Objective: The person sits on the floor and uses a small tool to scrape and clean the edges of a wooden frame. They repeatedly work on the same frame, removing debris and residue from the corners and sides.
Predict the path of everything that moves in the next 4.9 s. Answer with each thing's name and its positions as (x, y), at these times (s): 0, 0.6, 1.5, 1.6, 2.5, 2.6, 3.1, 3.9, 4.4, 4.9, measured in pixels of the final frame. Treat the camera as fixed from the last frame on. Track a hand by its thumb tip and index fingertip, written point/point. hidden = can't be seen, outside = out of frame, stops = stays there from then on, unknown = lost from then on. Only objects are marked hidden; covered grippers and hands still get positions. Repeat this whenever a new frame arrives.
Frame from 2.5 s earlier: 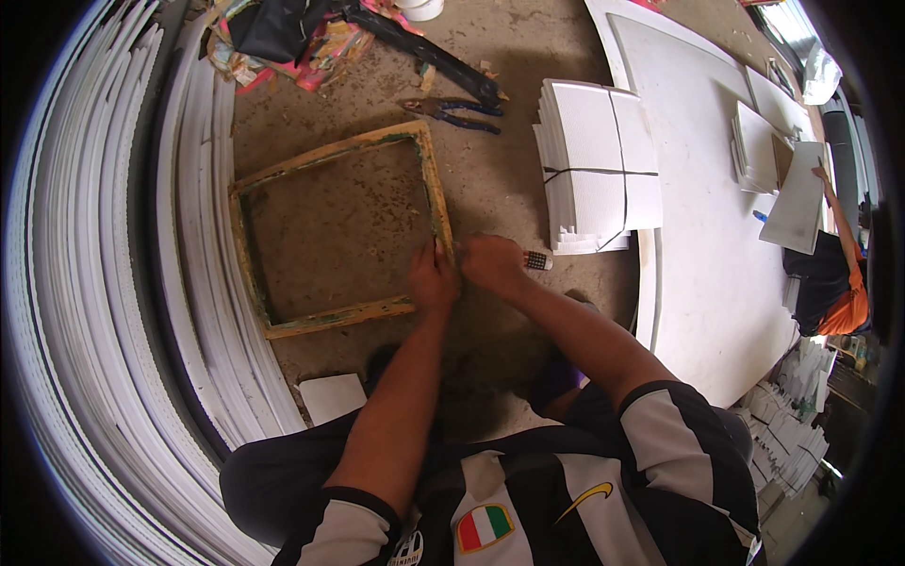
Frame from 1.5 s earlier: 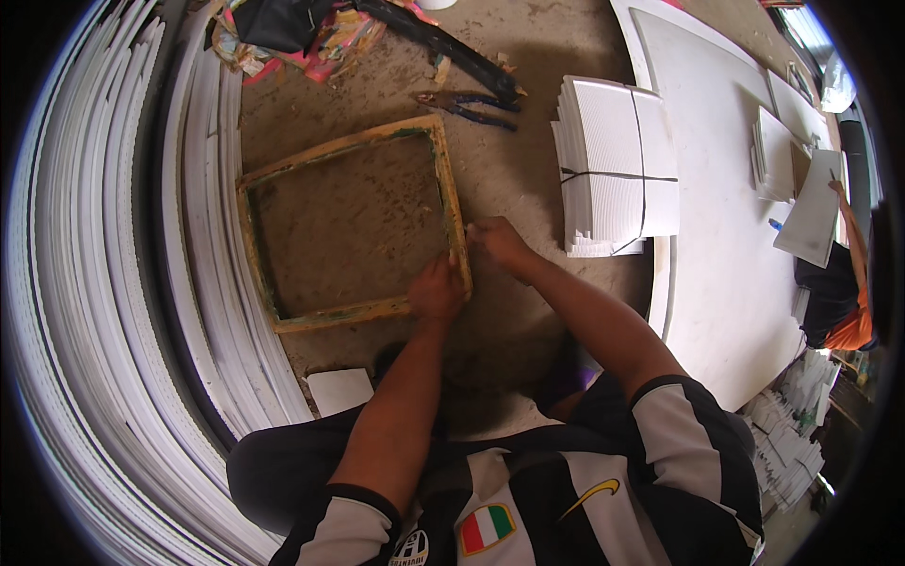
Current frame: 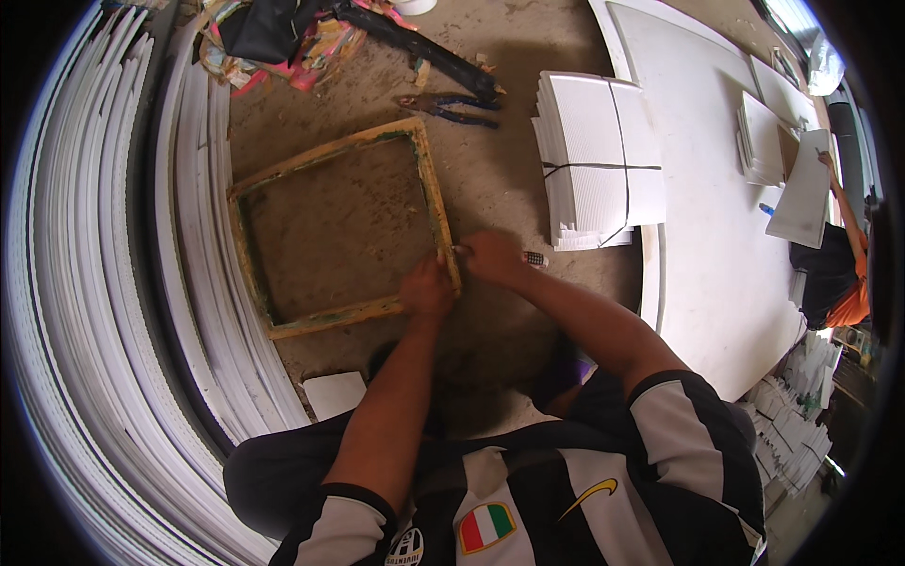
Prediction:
utility knife with red and black handle: (523, 258) (479, 263) (527, 263) (527, 262) (500, 283) (476, 262) (529, 268) (522, 260) (531, 265) (530, 274)
left hand: (442, 259)/(439, 256) (440, 258)/(437, 256) (442, 256)/(438, 253) (442, 256)/(439, 253) (439, 253)/(436, 261) (440, 253)/(437, 259) (442, 252)/(438, 254) (424, 254)/(431, 262) (440, 249)/(427, 247) (438, 249)/(434, 259)
right hand: (462, 252)/(470, 252) (459, 244)/(461, 259) (464, 261)/(471, 260) (464, 262)/(470, 259) (461, 252)/(464, 270) (466, 255)/(471, 266) (469, 266)/(473, 265) (458, 271)/(466, 268) (473, 271)/(474, 268) (474, 277)/(472, 267)

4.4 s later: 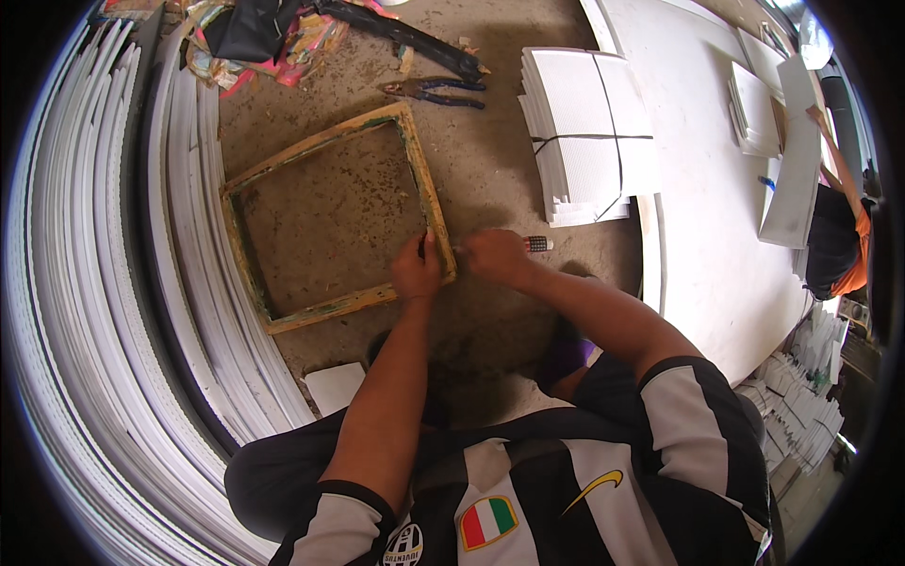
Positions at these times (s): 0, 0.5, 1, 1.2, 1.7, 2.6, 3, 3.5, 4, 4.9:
utility knife with red and black handle: (526, 245) (526, 254) (521, 241) (521, 252) (529, 257) (525, 263) (527, 255) (531, 262) (530, 268) (524, 272)
left hand: (432, 233)/(420, 233) (431, 234)/(427, 245) (423, 236)/(427, 251) (423, 236)/(426, 249) (432, 233)/(426, 236) (429, 235)/(428, 247) (425, 236)/(426, 252) (434, 234)/(425, 236) stops
right hand: (467, 254)/(469, 251) (469, 260)/(466, 251) (464, 256)/(467, 255) (458, 256)/(461, 256) (469, 262)/(474, 260) (471, 274)/(466, 264) (464, 265)/(465, 261) (470, 268)/(477, 267) (475, 279)/(475, 271) (454, 272)/(465, 260)

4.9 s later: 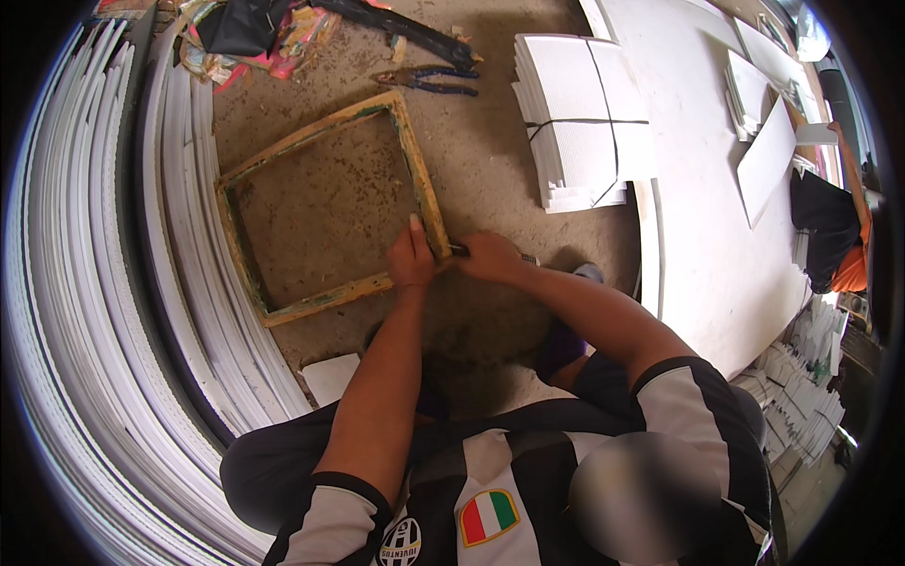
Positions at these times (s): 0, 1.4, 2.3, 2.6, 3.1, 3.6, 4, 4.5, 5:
rectangular wooden frame: (331, 208) (340, 184) stops
utility knife with red and black handle: (520, 259) (474, 198) (546, 200) (545, 201) (541, 209) (542, 202) (477, 216) (540, 212) (473, 214)
left hand: (415, 219)/(420, 231) (435, 207)/(424, 214) (440, 205)/(422, 217) (434, 209)/(421, 218) (433, 213)/(423, 222) stops
right hand: (449, 261)/(460, 249) (466, 192)/(472, 202) (477, 201)/(480, 201) (487, 209)/(485, 209) (484, 221)/(477, 214) (477, 219)/(481, 215) (468, 217)/(472, 217) (476, 217)/(480, 215) (465, 215)/(471, 218)

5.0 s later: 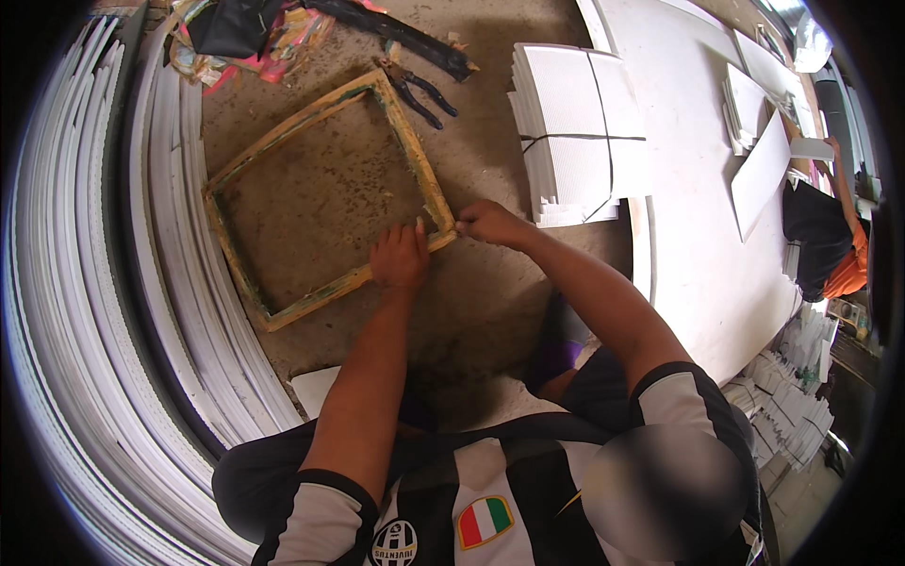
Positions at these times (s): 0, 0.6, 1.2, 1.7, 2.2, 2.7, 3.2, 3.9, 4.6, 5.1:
rectangular wooden frame: (330, 200) (326, 201) (322, 224) (324, 234) (324, 235) (335, 244) stops
utility knife with red and black handle: (464, 226) (471, 209) (441, 174) (423, 141) (455, 134) (524, 198) (514, 211) (515, 203) (516, 196) (512, 213)
left hand: (419, 227)/(411, 238) (416, 225)/(407, 234) (414, 207)/(399, 203) (428, 191)/(408, 175) (432, 182)/(411, 175) (435, 196)/(424, 193) (425, 193)/(420, 188) (427, 195)/(425, 200) stops
right hand: (456, 227)/(461, 230) (464, 206)/(468, 208) (441, 174)/(445, 169) (411, 142)/(420, 126) (446, 137)/(457, 144) (455, 167)/(461, 170) (449, 182)/(456, 185) (450, 179)/(458, 187) (450, 180)/(455, 179) (450, 187)/(456, 182)

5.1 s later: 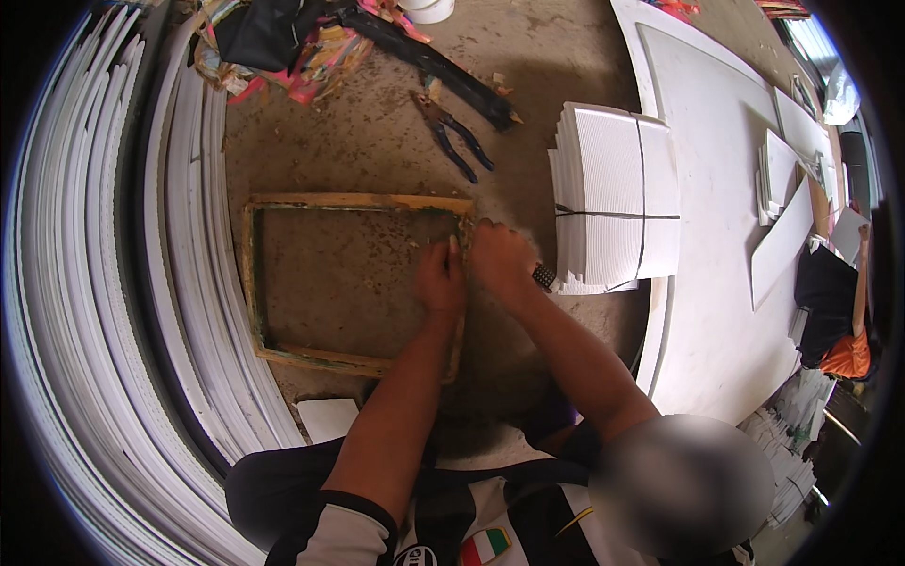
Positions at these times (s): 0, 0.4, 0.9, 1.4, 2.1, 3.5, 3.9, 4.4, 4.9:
utility knife with red and black handle: (537, 275) (546, 248) (550, 228) (551, 234) (550, 231) (545, 268) (548, 262) (535, 265) (547, 260)
right hand: (480, 241)/(485, 235) (478, 230)/(483, 232) (480, 219)/(486, 221) (488, 229)/(491, 222) (477, 225)/(482, 223) (484, 233)/(490, 239) (484, 238)/(490, 238) (470, 227)/(481, 235) (480, 235)/(490, 237)

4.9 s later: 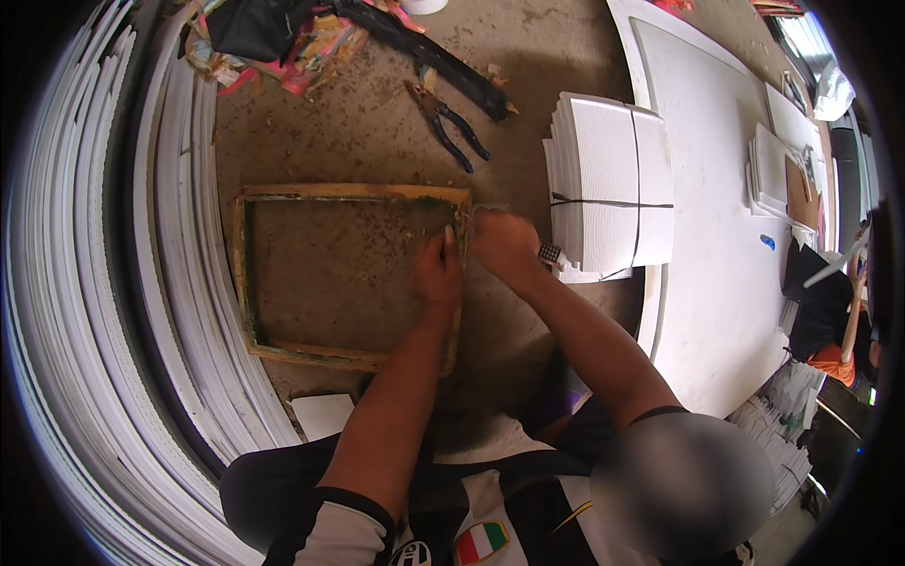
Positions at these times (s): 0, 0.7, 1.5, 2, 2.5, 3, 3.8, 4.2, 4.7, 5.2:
utility knife with red and black handle: (542, 250) (540, 249) (479, 220) (540, 263) (539, 260) (531, 265) (537, 261) (537, 258) (537, 253) (483, 241)

